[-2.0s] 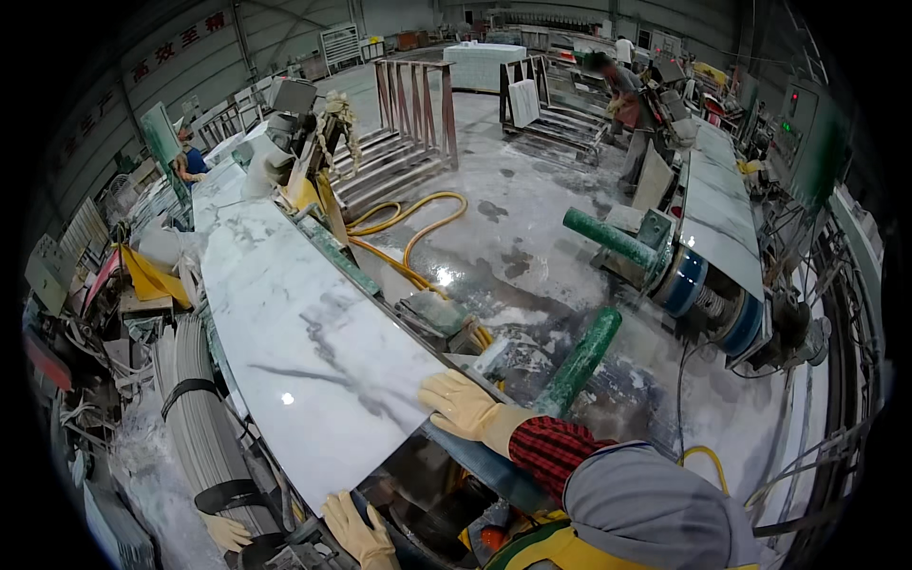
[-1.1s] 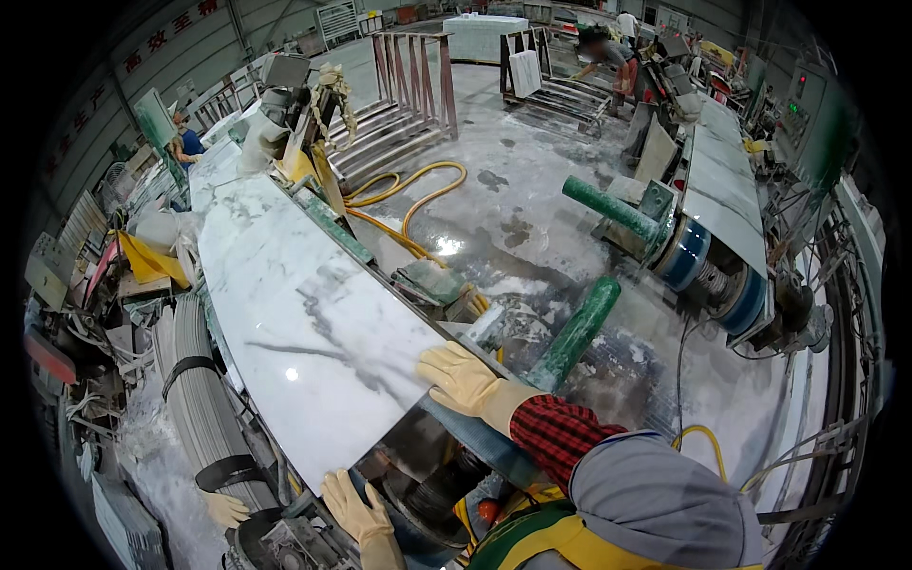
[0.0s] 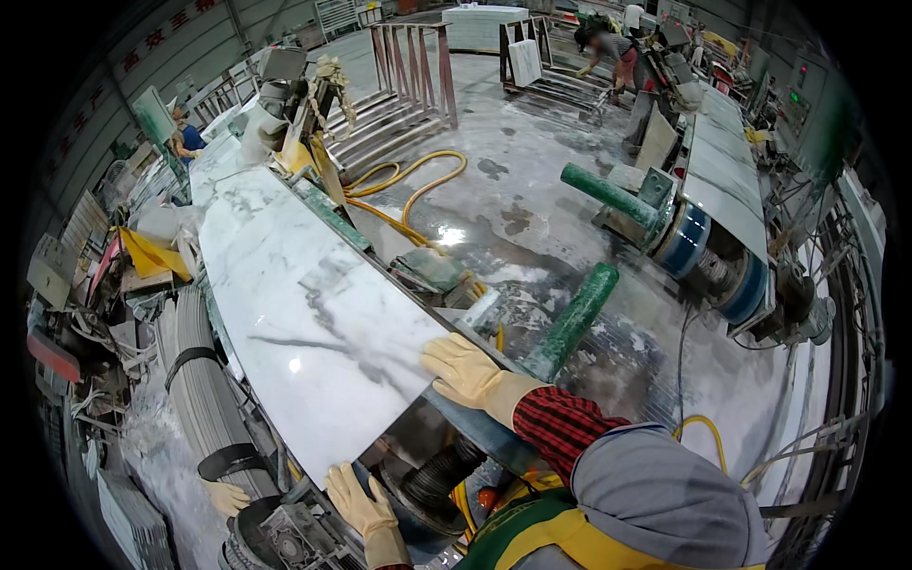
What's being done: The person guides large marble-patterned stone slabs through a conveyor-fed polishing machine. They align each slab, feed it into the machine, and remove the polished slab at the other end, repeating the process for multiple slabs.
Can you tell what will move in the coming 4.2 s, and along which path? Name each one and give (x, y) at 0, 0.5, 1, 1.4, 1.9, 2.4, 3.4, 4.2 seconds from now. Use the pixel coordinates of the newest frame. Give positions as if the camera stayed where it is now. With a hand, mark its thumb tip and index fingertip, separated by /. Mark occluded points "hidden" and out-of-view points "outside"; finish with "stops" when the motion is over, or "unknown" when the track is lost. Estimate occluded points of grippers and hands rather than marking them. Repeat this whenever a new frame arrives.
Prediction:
white marble slab with bold gray veins: (333, 351) (339, 352) (339, 356) (342, 358) (345, 357) (347, 357) (349, 364) (356, 367)
left hand: (367, 482)/(344, 467) (369, 486)/(346, 470) (371, 490)/(347, 475) (374, 491)/(350, 477) (351, 472)/(332, 456) (353, 476)/(336, 459) (362, 483)/(342, 467) (367, 488)/(347, 473)
right hand: (438, 386)/(424, 360) (441, 389)/(427, 362) (442, 393)/(428, 367) (446, 396)/(432, 371) (451, 401)/(436, 374) (456, 401)/(442, 377) (462, 408)/(448, 382) (470, 412)/(455, 386)

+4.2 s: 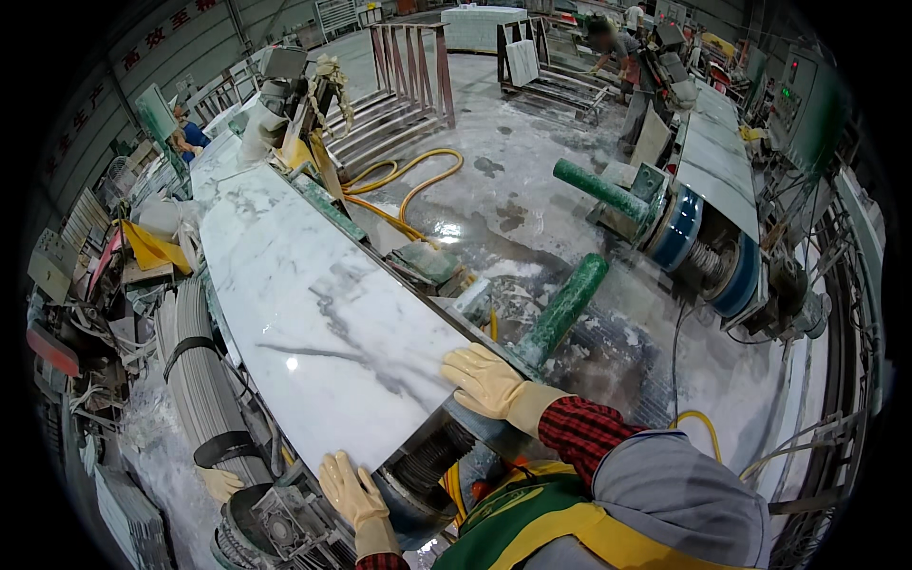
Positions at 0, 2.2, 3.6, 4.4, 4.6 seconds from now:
white marble slab with bold gray veins: (349, 351) (358, 373) (365, 386) stops
left hand: (359, 473)/(339, 457) (378, 499)/(357, 486) (372, 457)/(347, 438) (367, 453)/(343, 433) (379, 462)/(354, 443)
right hand: (460, 396)/(445, 370) (463, 413)/(450, 387) (385, 321)/(372, 300) (394, 402)/(382, 370) (430, 482)/(411, 459)

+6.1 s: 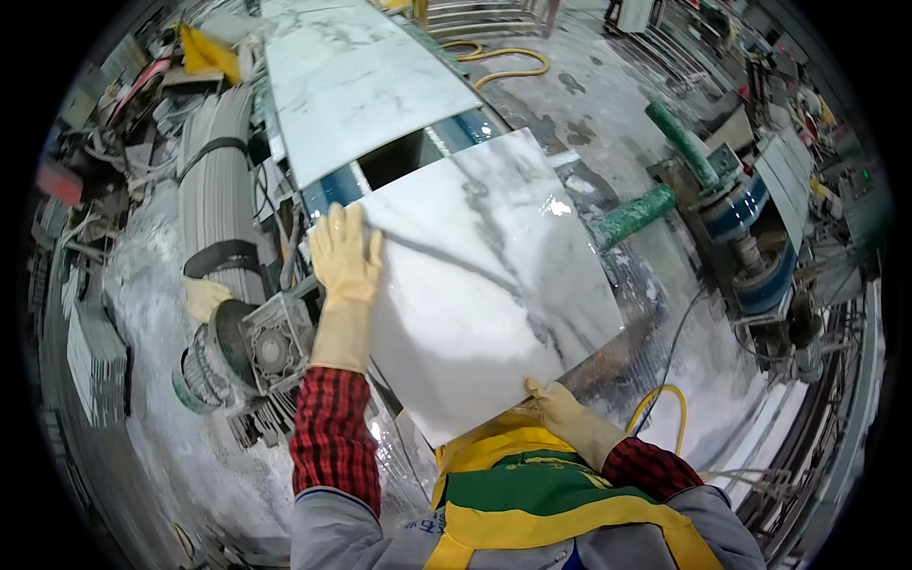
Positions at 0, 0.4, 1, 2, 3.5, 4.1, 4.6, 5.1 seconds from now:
white marble slab with bold gray veins: (470, 274) (501, 268) (711, 248) (789, 244) (796, 212) (804, 202) (805, 200) (804, 208)
left hand: (377, 236)/(355, 205) (404, 200)/(372, 190) (528, 225)/(500, 230) (703, 204)/(687, 211) (729, 202)/(725, 187) (732, 204)/(733, 186) (734, 205)/(736, 185) (727, 198)/(733, 184)
right hand: (525, 381)/(516, 391) (513, 377)/(504, 389) (659, 345)/(655, 333) (762, 330)/(769, 313) (745, 327)/(737, 328) (756, 322)/(745, 324) (753, 320)/(744, 326) (764, 317)/(752, 323)

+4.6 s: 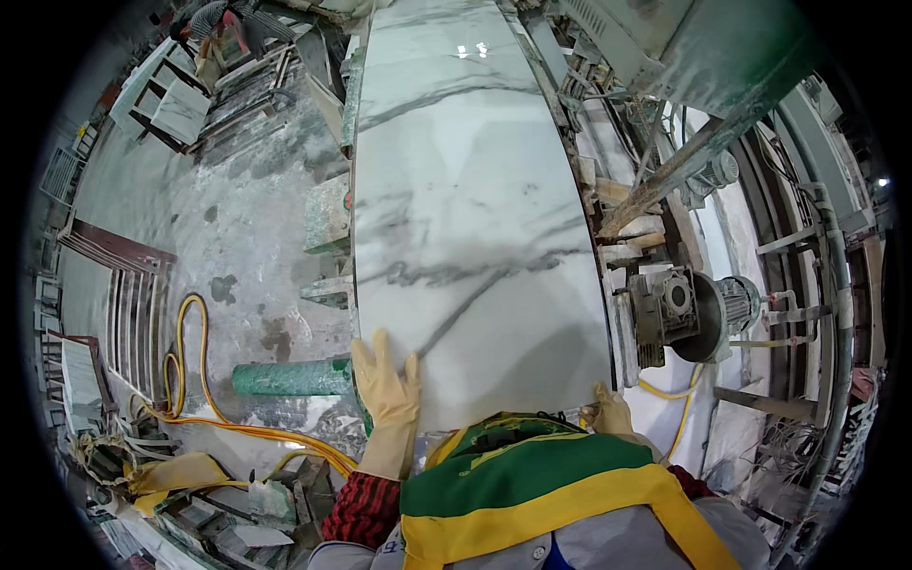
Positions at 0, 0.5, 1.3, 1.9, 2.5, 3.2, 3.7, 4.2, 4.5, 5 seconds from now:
white marble slab with bold gray veins: (477, 292) (490, 329) (476, 315) (443, 344) (477, 332) (478, 296) (465, 327) (465, 327) (465, 327) hidden
left hand: (410, 358)/(378, 332) (393, 370)/(373, 347) (345, 542)/(329, 536) (325, 515)/(315, 506) outside outside outside outside outside outside
right hand: (593, 387)/(590, 395) (606, 376)/(596, 388) (386, 398)/(366, 375) (494, 360)/(477, 334) (556, 334)/(546, 311) (578, 321)/(571, 301) outside/(380, 566) outside outside outside

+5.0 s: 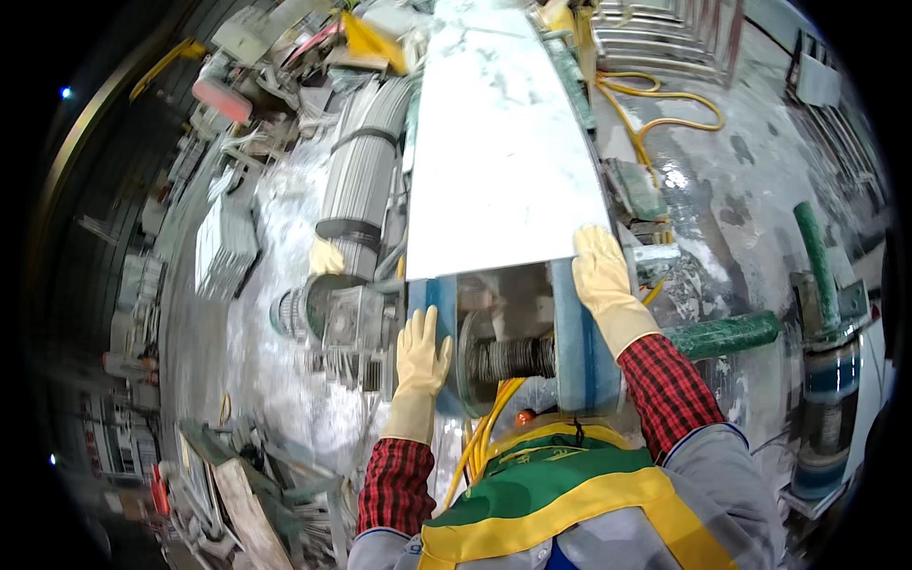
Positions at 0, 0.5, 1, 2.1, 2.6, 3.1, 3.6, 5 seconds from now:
white marble slab with faint gray flecks: (502, 192) (501, 201) (502, 196) (508, 199) (506, 203) (505, 206) (506, 208) (506, 220)
left hand: (447, 339)/(428, 308) (452, 301)/(438, 274) (454, 299)/(438, 274) (456, 310)/(441, 283) (455, 315)/(440, 288) (456, 319)/(440, 291) (458, 321)/(443, 295) unknown
right hand: (576, 260)/(580, 231) (576, 261)/(580, 245) (582, 258)/(581, 237) (583, 265)/(586, 239) (583, 269)/(586, 244) (587, 275)/(590, 249) (587, 278)/(592, 253) (590, 288)/(592, 266)

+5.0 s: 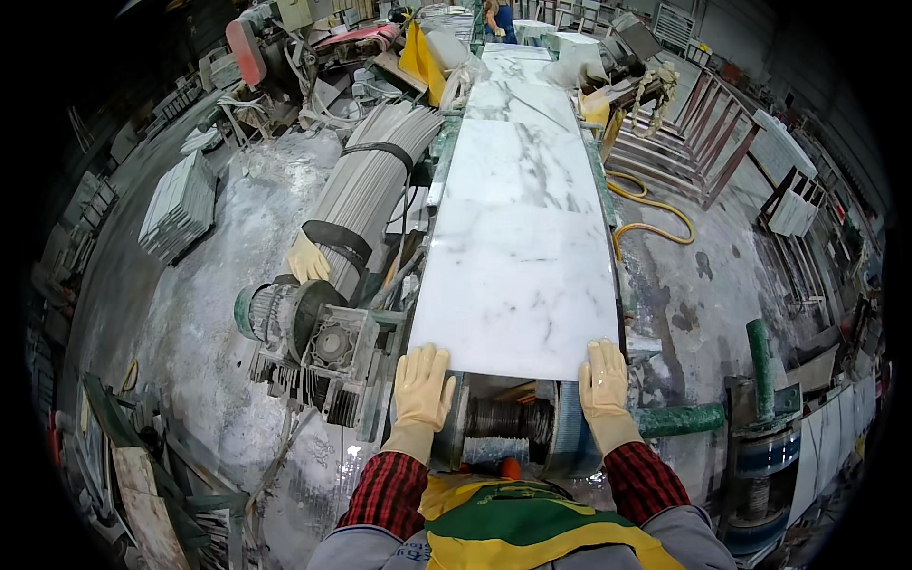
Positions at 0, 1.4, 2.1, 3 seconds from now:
white marble slab with faint gray flecks: (520, 285) (518, 295) (516, 302) (520, 304)
right hand: (588, 364)/(595, 345) (588, 377)/(594, 358) (592, 383)/(593, 366) (572, 362)/(580, 334)

